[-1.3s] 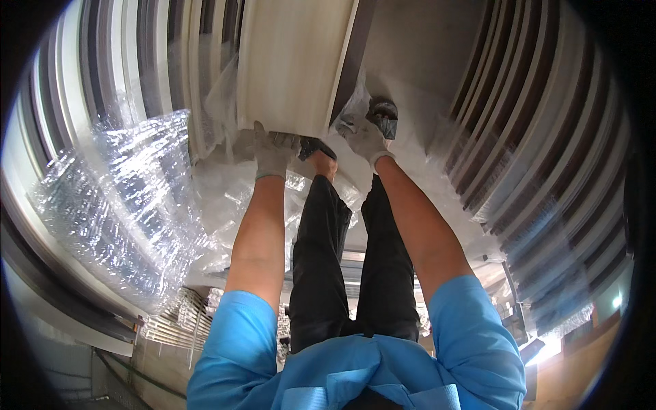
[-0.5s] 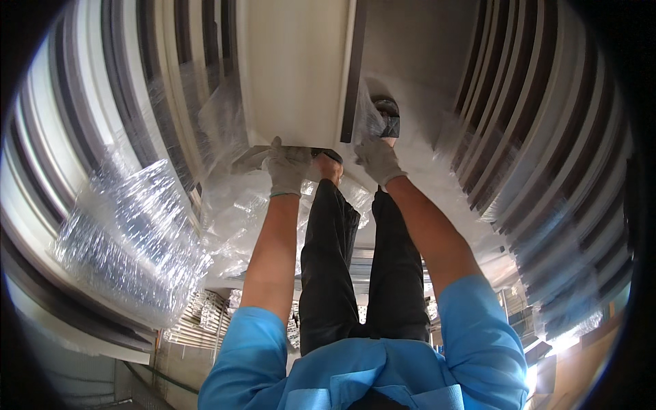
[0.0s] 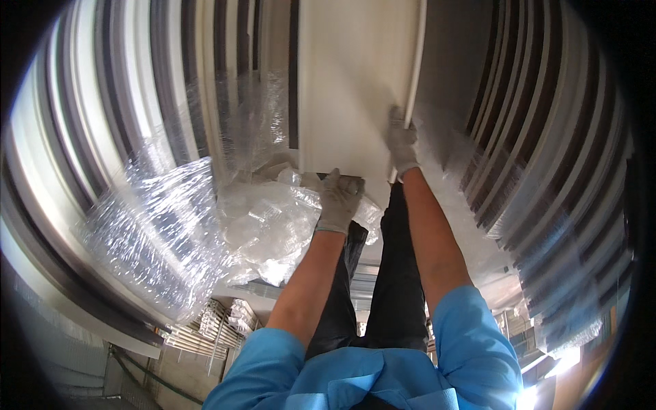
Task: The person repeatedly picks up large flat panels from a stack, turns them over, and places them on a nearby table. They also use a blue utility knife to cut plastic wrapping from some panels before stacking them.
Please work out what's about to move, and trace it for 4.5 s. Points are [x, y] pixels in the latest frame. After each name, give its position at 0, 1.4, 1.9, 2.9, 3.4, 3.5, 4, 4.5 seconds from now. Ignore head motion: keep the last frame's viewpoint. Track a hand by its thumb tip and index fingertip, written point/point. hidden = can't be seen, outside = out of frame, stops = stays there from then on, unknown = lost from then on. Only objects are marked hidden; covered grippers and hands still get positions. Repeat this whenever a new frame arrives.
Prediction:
long dark brown panel with cream underside: [357, 82] [336, 121] [326, 135] [335, 175] [332, 146] [333, 141] [334, 122] [351, 154]
left hand: [333, 169]/[341, 166] [317, 176]/[309, 168] [327, 226]/[321, 218] [305, 154]/[300, 144] [314, 204]/[307, 193] [314, 191]/[314, 192] [311, 156]/[315, 152] [320, 178]/[333, 175]
right hand: [388, 113]/[388, 115] [375, 174]/[374, 173] [368, 234]/[371, 231] [368, 194]/[371, 186] [361, 222]/[365, 215] [361, 227]/[366, 222] [368, 207]/[371, 201] [357, 280]/[372, 274]

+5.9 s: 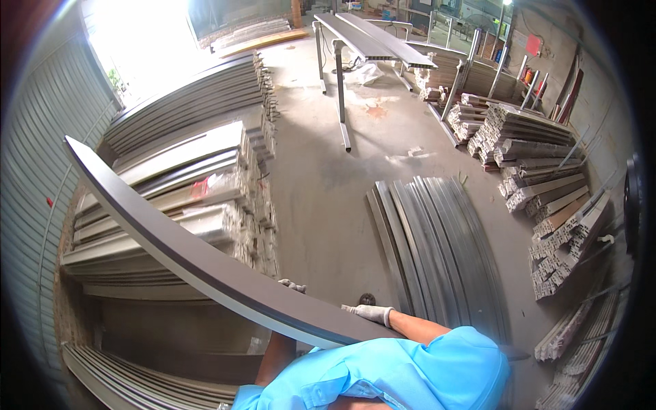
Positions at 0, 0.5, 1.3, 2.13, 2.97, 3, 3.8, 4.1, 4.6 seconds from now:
long dark brown panel with cream underside: [241, 292] [305, 203] [339, 107] [314, 41] [332, 13] [332, 13] [328, 8] [318, 1] [330, 3]
left hand: [272, 286]/[284, 283] [296, 207]/[314, 199] [321, 108]/[334, 114] [290, 35]/[299, 35] [306, 7]/[317, 8] [307, 9]/[318, 10] outside outside outside/[330, 0]
right hand: [341, 306]/[343, 319] [381, 222]/[382, 235] [397, 127]/[408, 144] [348, 45]/[364, 52] [351, 8]/[369, 11] [352, 7]/[370, 10] [344, 9]/[353, 7] [326, 7]/[329, 3] [326, 8]/[332, 5]

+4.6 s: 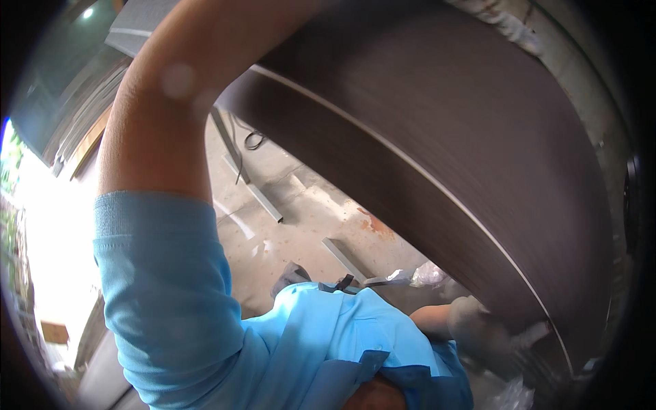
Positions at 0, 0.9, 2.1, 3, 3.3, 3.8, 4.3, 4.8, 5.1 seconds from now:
long dark brown panel with cream underside: [461, 133] [404, 150] [389, 158] [318, 103] [310, 110] [323, 122] [410, 197] [505, 260] [512, 269]
left hand: [336, 33]/[304, 25] [326, 64]/[330, 64] [332, 80]/[316, 76] [276, 112]/[300, 99] [279, 128]/[298, 104] [277, 130]/[295, 105] [352, 177]/[389, 157] [500, 315]/[520, 314] [520, 359]/[534, 352]
right hand: [546, 327]/[563, 294] [359, 148]/[361, 139] [357, 131]/[353, 134] [351, 156]/[362, 164] [366, 160]/[359, 165] [405, 174]/[403, 181] [403, 241]/[412, 246] [397, 397]/[395, 401] outside

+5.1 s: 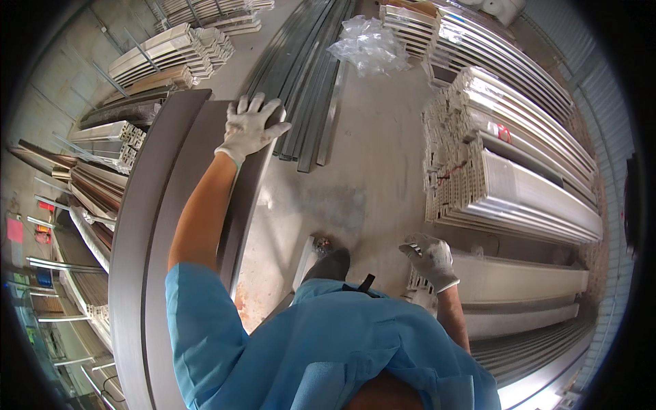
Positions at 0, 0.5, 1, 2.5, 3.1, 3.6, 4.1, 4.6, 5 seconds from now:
long dark brown panel: hidden [486, 84] [486, 84] [486, 84] [447, 82] [463, 77] [482, 67] [457, 47] [449, 37]
left hand: [287, 128]/[275, 101] [276, 149]/[245, 154] [310, 131]/[306, 137] [419, 60]/[416, 62] [435, 72]/[430, 73] [442, 65]/[435, 68] [442, 52]/[436, 58] [428, 44]/[423, 52] [438, 49]/[428, 55]
right hand: [402, 248]/[409, 243] [412, 184]/[419, 186] [421, 100]/[425, 106] [434, 84]/[432, 86] [435, 87]/[428, 93] [442, 80]/[435, 89] [451, 62]/[447, 73] [409, 39]/[406, 50] [374, 24]/[367, 30]

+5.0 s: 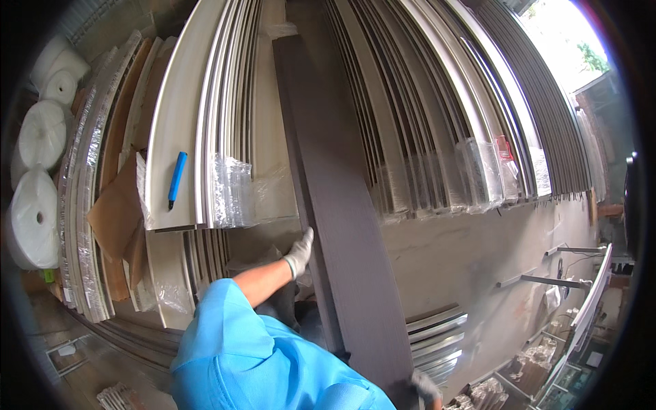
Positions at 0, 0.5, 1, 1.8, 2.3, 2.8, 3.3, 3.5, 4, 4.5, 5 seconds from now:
long dark brown panel: [338, 220] [337, 225] [433, 403] [463, 368] [533, 322] [578, 300] [588, 296] [590, 296] [597, 326] [601, 322] [599, 320]
left hand: [310, 229]/[308, 241] [299, 219]/[321, 235] [308, 200]/[317, 216] [428, 268]/[436, 274] [516, 285]/[512, 288] [554, 288]/[546, 295] [587, 288]/[582, 293] [600, 279]/[595, 286] [617, 276]/[615, 282] [615, 280]/[614, 286] [610, 291]/[608, 295]
right hand: [408, 373]/[404, 371] [394, 353]/[399, 347] outside [391, 405]/[395, 409] [432, 392]/[426, 395] [487, 375]/[469, 387] [545, 359]/[527, 373] [569, 350]/[554, 371] unknown

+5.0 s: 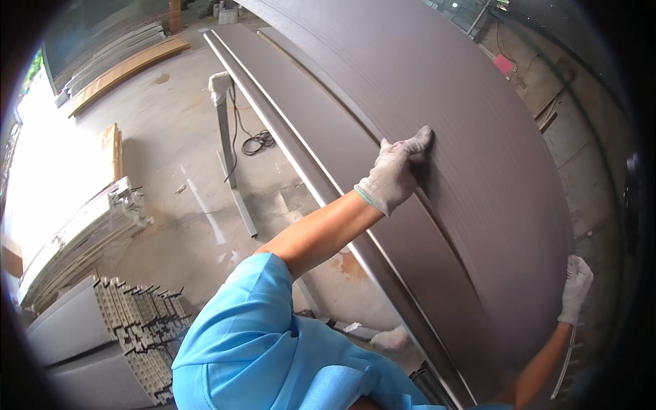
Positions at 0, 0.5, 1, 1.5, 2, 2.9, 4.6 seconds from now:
long dark brown panel: [472, 154] [413, 120] [388, 115] [379, 135] [401, 156] [438, 216] hidden
left hand: [421, 130]/[429, 134] [387, 113]/[385, 118] [372, 125]/[373, 122] [356, 135]/[363, 116] [347, 125]/[351, 109] [341, 107]/[340, 105] outside
right hand: [574, 253]/[576, 273] [516, 183]/[526, 206] [476, 169]/[484, 189] [458, 181]/[463, 195] [447, 179]/[452, 185] [445, 198]/[453, 204] outside

